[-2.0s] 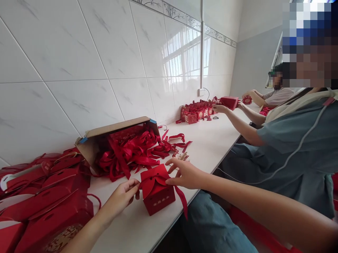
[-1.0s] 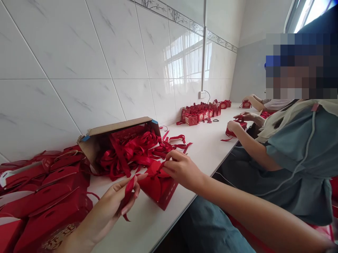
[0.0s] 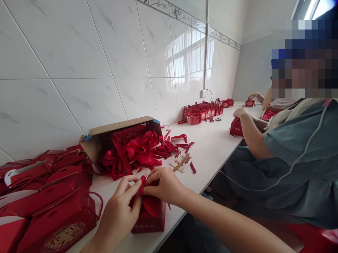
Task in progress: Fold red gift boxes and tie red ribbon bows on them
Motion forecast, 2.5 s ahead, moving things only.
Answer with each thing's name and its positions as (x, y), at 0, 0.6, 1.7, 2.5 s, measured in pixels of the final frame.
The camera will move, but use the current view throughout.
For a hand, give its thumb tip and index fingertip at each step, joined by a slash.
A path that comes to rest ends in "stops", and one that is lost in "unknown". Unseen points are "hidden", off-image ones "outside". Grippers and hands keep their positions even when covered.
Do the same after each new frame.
red gift box: (149, 212) (148, 208) (147, 203) (147, 200)
left hand: (139, 189)/(147, 182) (138, 185)/(143, 185) (136, 177)/(133, 188) (128, 175)/(138, 172)
right hand: (141, 192)/(143, 193) (149, 192)/(151, 191) (165, 193)/(166, 195) (155, 223)/(164, 167)

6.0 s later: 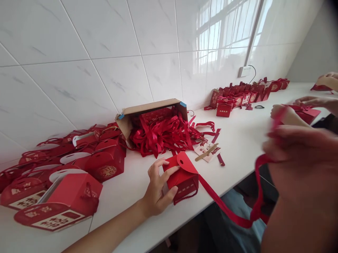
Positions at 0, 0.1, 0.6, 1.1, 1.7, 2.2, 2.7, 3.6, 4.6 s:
red gift box: (182, 179) (182, 179) (182, 184) (184, 186) (185, 187) (186, 186) (185, 186) stops
red satin ribbon: (232, 214) (234, 213) (217, 198) (215, 198) (214, 198) (212, 199) (214, 200) (236, 172) (179, 169)
left hand: (174, 186)/(178, 168) (174, 186)/(178, 168) (174, 193)/(180, 170) (174, 197)/(183, 177) (174, 198)/(185, 176) (173, 198)/(184, 176) (178, 200)/(183, 171) (177, 186)/(166, 185) (164, 163)/(166, 164)
right hand: (279, 131)/(244, 141) (230, 147)/(218, 148) (198, 158)/(199, 158) (194, 159)/(196, 158) (196, 159)/(197, 159) (193, 159)/(194, 161) (192, 160)/(192, 160) (272, 153)/(259, 169) (175, 168)/(177, 176)

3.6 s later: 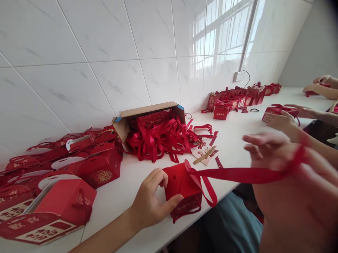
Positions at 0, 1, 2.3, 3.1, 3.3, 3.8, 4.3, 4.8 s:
red gift box: (183, 190) (182, 190) (178, 172) (171, 173) stops
red satin ribbon: (235, 174) (178, 172) (158, 150) (170, 135) (172, 134) (171, 123) (159, 116) (164, 115)
left hand: (176, 191)/(164, 190) (162, 167)/(164, 168) (116, 102)/(110, 122) (125, 105)/(120, 104) (128, 102)/(111, 113) (140, 102)/(137, 94) (153, 113)/(158, 91) (165, 112)/(163, 115)
right hand: (270, 154)/(258, 171) (173, 172)/(175, 180) (209, 149)/(219, 161) (204, 112)/(190, 116) (185, 120)/(186, 116) (178, 120)/(169, 106) (157, 118)/(155, 114) (164, 109)/(165, 108)

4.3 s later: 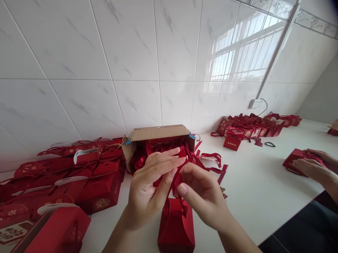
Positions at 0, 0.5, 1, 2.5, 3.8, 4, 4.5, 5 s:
red gift box: (176, 226) (176, 226) (176, 226) (176, 226) (181, 233) (177, 236) (175, 235) (179, 230)
red satin ribbon: (178, 176) (183, 172) (189, 185) (176, 213) (177, 210) (178, 205) stops
left hand: (172, 173)/(184, 162) (186, 175)/(183, 176) (185, 190)/(184, 184) (137, 208)/(142, 199) (173, 225)/(179, 213) (171, 221)/(177, 209) (172, 219)/(176, 205) (173, 223)/(177, 213)
right hand: (177, 189)/(175, 178) (187, 180)/(187, 172) (198, 176)/(187, 182) (232, 207)/(229, 193) (187, 208)/(190, 223) (196, 203)/(198, 207) (197, 210)/(189, 210) (196, 198)/(191, 202)

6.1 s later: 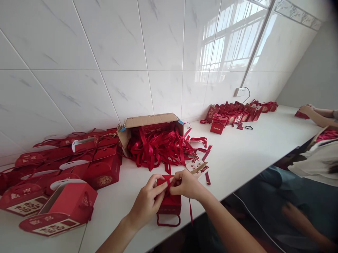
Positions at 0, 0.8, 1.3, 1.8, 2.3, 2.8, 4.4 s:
red gift box: (170, 198) (164, 196) (161, 196) (159, 196) (159, 195) (193, 177) (251, 142)
red satin ribbon: (169, 181) (166, 186) (164, 187) (163, 188) (164, 187) (197, 167) (229, 127)
red gift box: (62, 209) (62, 209) (62, 209) (62, 209) (62, 209) (62, 209) (118, 209)
left hand: (162, 188)/(171, 187) (154, 184)/(156, 187) (157, 186)/(152, 193) (154, 181)/(150, 189) (154, 182)/(151, 187) (153, 182)/(154, 172) (123, 207)/(112, 186)
right hand: (171, 192)/(173, 193) (181, 189)/(181, 191) (179, 186)/(179, 188) (180, 191)/(180, 194) (178, 208)/(180, 178) (200, 186)/(208, 163) (215, 168)/(215, 163)

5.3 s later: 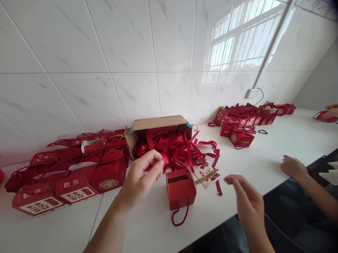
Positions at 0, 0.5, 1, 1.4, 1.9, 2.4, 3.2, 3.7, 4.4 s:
red gift box: (181, 188) (181, 188) (181, 188) (182, 188) (183, 195) (185, 199) (182, 196) (180, 196) (179, 199)
red satin ribbon: (164, 160) (208, 208) (231, 204) (221, 201) (215, 202) (211, 204) (197, 196) (201, 189) (196, 213)
left hand: (163, 161)/(161, 170) (185, 240)/(180, 246) (187, 233)/(184, 239) (182, 180)/(187, 182) (182, 189)/(190, 192) (195, 187)/(197, 194) (182, 170)/(183, 176) (168, 191)/(169, 182) (159, 193)/(162, 191)
right hand: (234, 181)/(226, 180) (220, 191)/(214, 189) (240, 167)/(237, 167) (200, 175)/(205, 187) (198, 187)/(206, 201) (198, 187)/(201, 201) (198, 179)/(197, 183) (220, 175)/(217, 183) (182, 183)/(184, 196)

